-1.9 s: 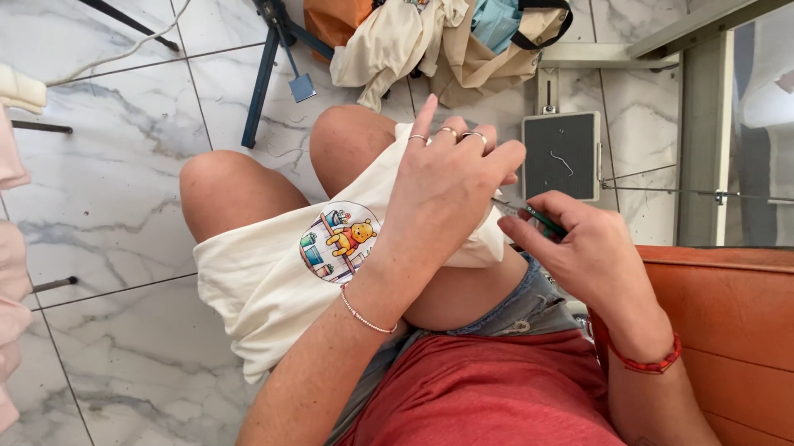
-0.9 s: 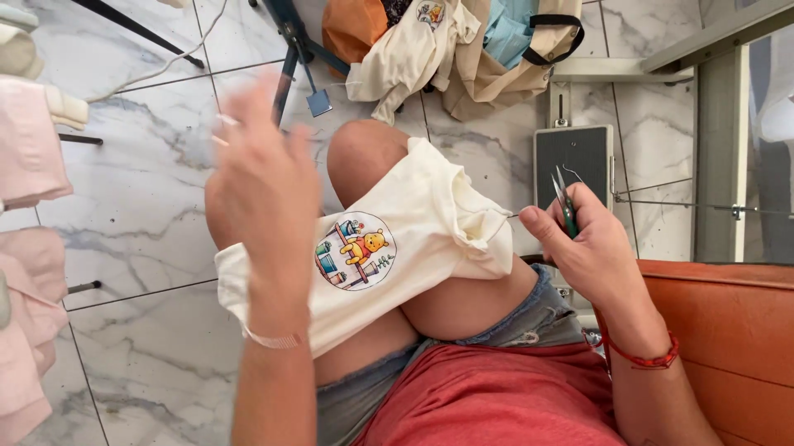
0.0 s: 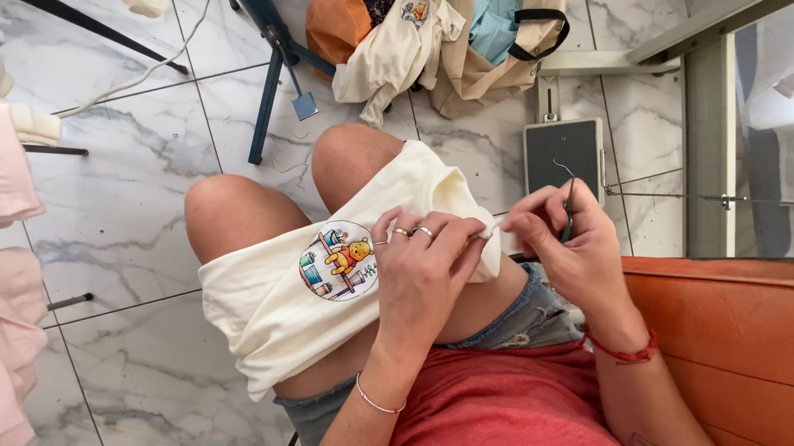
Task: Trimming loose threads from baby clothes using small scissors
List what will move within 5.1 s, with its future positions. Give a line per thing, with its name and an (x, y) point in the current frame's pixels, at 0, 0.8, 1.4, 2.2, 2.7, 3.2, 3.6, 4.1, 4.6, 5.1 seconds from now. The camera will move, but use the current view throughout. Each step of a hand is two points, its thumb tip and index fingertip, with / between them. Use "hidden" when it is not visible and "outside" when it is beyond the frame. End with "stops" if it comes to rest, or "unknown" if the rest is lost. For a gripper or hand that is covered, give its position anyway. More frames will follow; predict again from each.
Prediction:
cream Winnie the Pooh baby romper: (345, 258) (342, 256) (340, 259) (331, 271) (336, 269) (338, 269) (340, 254) (327, 264) (399, 257) (397, 214)
small green thread snips: (568, 213) (524, 235) (538, 222) (544, 229) (484, 300) (547, 213) (499, 137) (495, 186) (543, 161) (523, 185)
left hand: (479, 236)/(481, 225) (466, 218)/(473, 233) (463, 248)/(432, 224) (380, 266)/(387, 273) (410, 266)/(416, 284) (424, 277)/(419, 291) (410, 282)/(395, 295) (429, 224)/(406, 197) (373, 205)/(372, 195) (376, 258)/(396, 224)
right hand: (514, 217)/(554, 231) (504, 239)/(515, 232) (489, 227)/(532, 237) (500, 237)/(543, 247) (460, 287)/(448, 270) (496, 208)/(537, 225) (445, 160)/(493, 164) (453, 208)/(497, 206) (488, 208)/(525, 189) (492, 210)/(521, 202)

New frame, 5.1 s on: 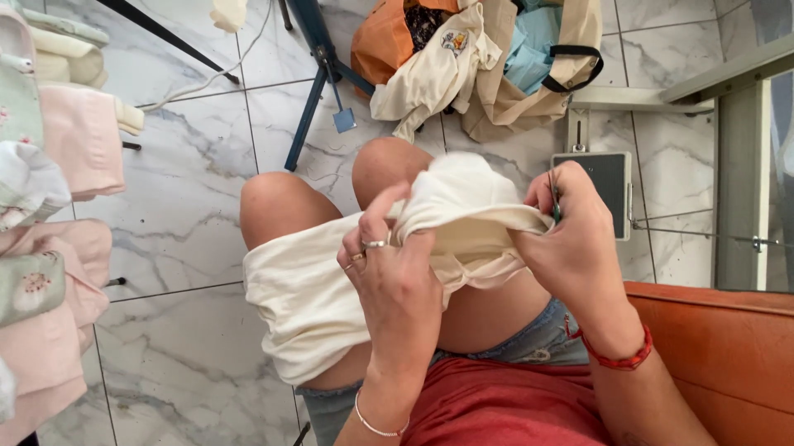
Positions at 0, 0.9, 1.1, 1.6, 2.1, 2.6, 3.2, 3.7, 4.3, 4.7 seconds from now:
cream Winnie the Pooh baby romper: (434, 217) (426, 257) (423, 256) (418, 270) (414, 247) (406, 246) (402, 236) (385, 214) (334, 224) (332, 236)
small green thread snips: (553, 201) (489, 173) (483, 171) (532, 245) (525, 251) (492, 227) (519, 259) (452, 249) (486, 219) (458, 236)
left hand: (412, 255)/(434, 224) (405, 223)/(412, 196) (407, 227)/(416, 197) (437, 330)/(430, 337) (430, 329)/(430, 252) (427, 305)/(426, 291) (429, 283)/(420, 288) (420, 263)/(410, 267) (423, 230)/(411, 228) (423, 221)/(412, 220)
right hand: (521, 222)/(550, 216) (474, 193)/(492, 187) (465, 195)/(485, 188) (525, 256)/(522, 243) (474, 274)/(515, 251) (455, 254)/(492, 233) (453, 244)/(485, 268) (427, 253)/(430, 248) (460, 228)/(478, 216) (448, 243)/(461, 240)

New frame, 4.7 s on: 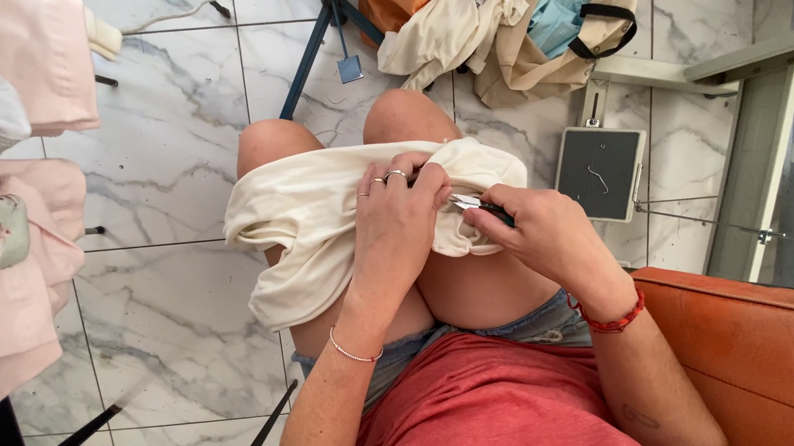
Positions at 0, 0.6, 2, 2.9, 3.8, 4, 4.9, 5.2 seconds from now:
cream Winnie the Pooh baby romper: (345, 198) (444, 199) (382, 182) (380, 197) (376, 196) (377, 194) (359, 203) (343, 203)
small green thread snips: (484, 208) (583, 149) (626, 192) (569, 204) (543, 194) (549, 186) (566, 186) (558, 187)
left hand: (449, 189)/(436, 187) (434, 124)/(423, 106) (505, 212)/(505, 172) (477, 199)/(485, 204) (472, 187)/(470, 199) (477, 186)/(475, 183) (470, 142)/(457, 152) (435, 124)/(412, 124)
right hand: (473, 215)/(485, 213) (541, 147)/(554, 167) (541, 176)/(596, 214) (532, 199)/(557, 214) (531, 183)/(497, 209) (531, 190)/(500, 202) (513, 222)/(521, 179) (507, 202)/(526, 162)

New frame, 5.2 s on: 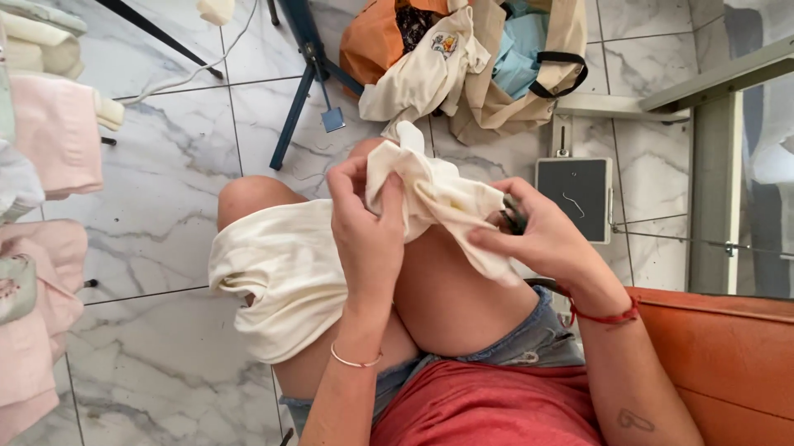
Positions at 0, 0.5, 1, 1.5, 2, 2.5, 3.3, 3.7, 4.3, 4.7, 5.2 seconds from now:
cream Winnie the Pooh baby romper: (323, 242) (355, 245) (352, 246) (349, 243) (347, 242) (350, 242) (379, 227) (352, 229) (385, 236) (381, 243) (372, 254)
small green thread snips: (512, 217) (529, 212) (508, 227) (504, 228) (504, 227) (494, 217) hidden hidden (360, 280) (321, 260) (432, 224)
left hand: (396, 171)/(378, 172) (491, 260)/(465, 245) (471, 251)/(442, 224) (457, 236)/(447, 228) (435, 235)/(441, 238) (434, 238)/(430, 214) (393, 308)/(377, 285) (316, 325)/(294, 335) (280, 288)/(247, 281) (275, 265)/(258, 267) (324, 277)/(332, 269)
right hand: (469, 232)/(484, 197) (525, 204)/(501, 214) (467, 244)/(472, 213) (468, 233)/(480, 225) (480, 239)/(479, 237) (494, 229)/(473, 230) (566, 210)/(563, 194) (351, 294)/(320, 282) (329, 314)/(324, 282) (291, 273)/(298, 274) (404, 226)/(405, 244)

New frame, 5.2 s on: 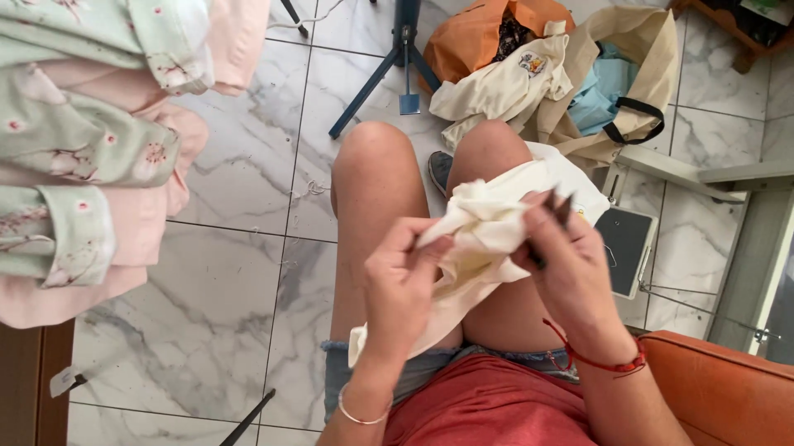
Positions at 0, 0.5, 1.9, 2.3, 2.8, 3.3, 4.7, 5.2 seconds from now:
cream Winnie the Pooh baby romper: (490, 229) (513, 241) (530, 232) (530, 230) (527, 220) (525, 216) (513, 233) (511, 232)
small green thread snips: (555, 217) (551, 209) (617, 256) (604, 251) (547, 276) (531, 274) (468, 320) (473, 300)
left hand: (446, 237)/(448, 232) (453, 257)/(435, 273) (506, 285)/(487, 277) (505, 281)/(485, 274) (495, 281)/(501, 267) (519, 289)/(501, 277) (465, 293)/(452, 304) (419, 267)/(423, 280)
right hand: (525, 212)/(518, 229) (526, 205)/(512, 226) (576, 243)/(572, 260) (593, 256)/(568, 231) (547, 277)/(524, 268) (511, 276)/(514, 271) (480, 324)/(492, 340) (446, 310)/(451, 303)

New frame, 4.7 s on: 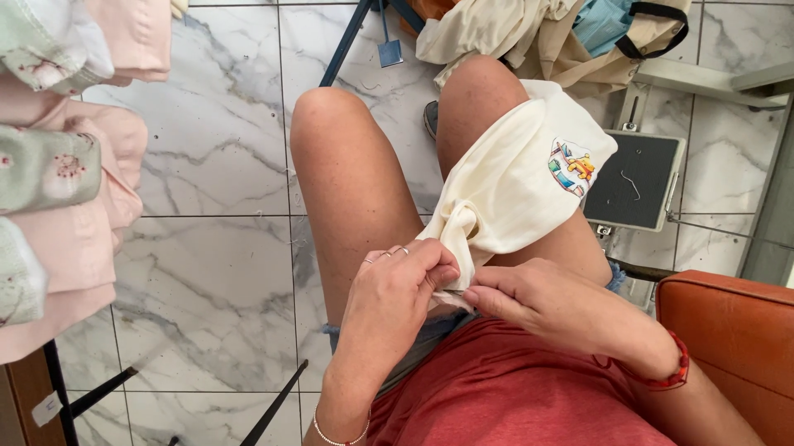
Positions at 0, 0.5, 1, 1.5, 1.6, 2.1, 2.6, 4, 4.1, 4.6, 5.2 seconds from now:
cream Winnie the Pooh baby romper: (496, 192) (492, 193) (481, 175) (484, 175) (483, 175) (474, 169) (463, 191) (470, 193) (471, 190) (470, 180) (491, 184)
small green thread snips: (459, 292) (458, 274) (419, 195) (419, 196) (418, 198) (441, 202) (413, 251) (428, 243) (428, 241) (486, 227) (469, 245)
left hand: (449, 267)/(437, 280) (390, 247)/(400, 260) (374, 250)/(356, 212) (356, 248)/(364, 250) (373, 256)/(372, 241) (402, 236)/(399, 243) (405, 238)/(391, 241) (367, 257)/(369, 254) (349, 252)/(351, 242) (423, 249)/(425, 243) (454, 262)/(455, 249)
right hand: (471, 297)/(487, 310) (428, 289)/(434, 279) (401, 200)/(391, 215) (402, 203)/(398, 223) (400, 205)/(396, 224) (441, 191)/(424, 218) (416, 248)/(441, 276) (400, 267)/(405, 264) (400, 260)/(405, 262) (492, 222)/(455, 236) (470, 249)/(456, 243)

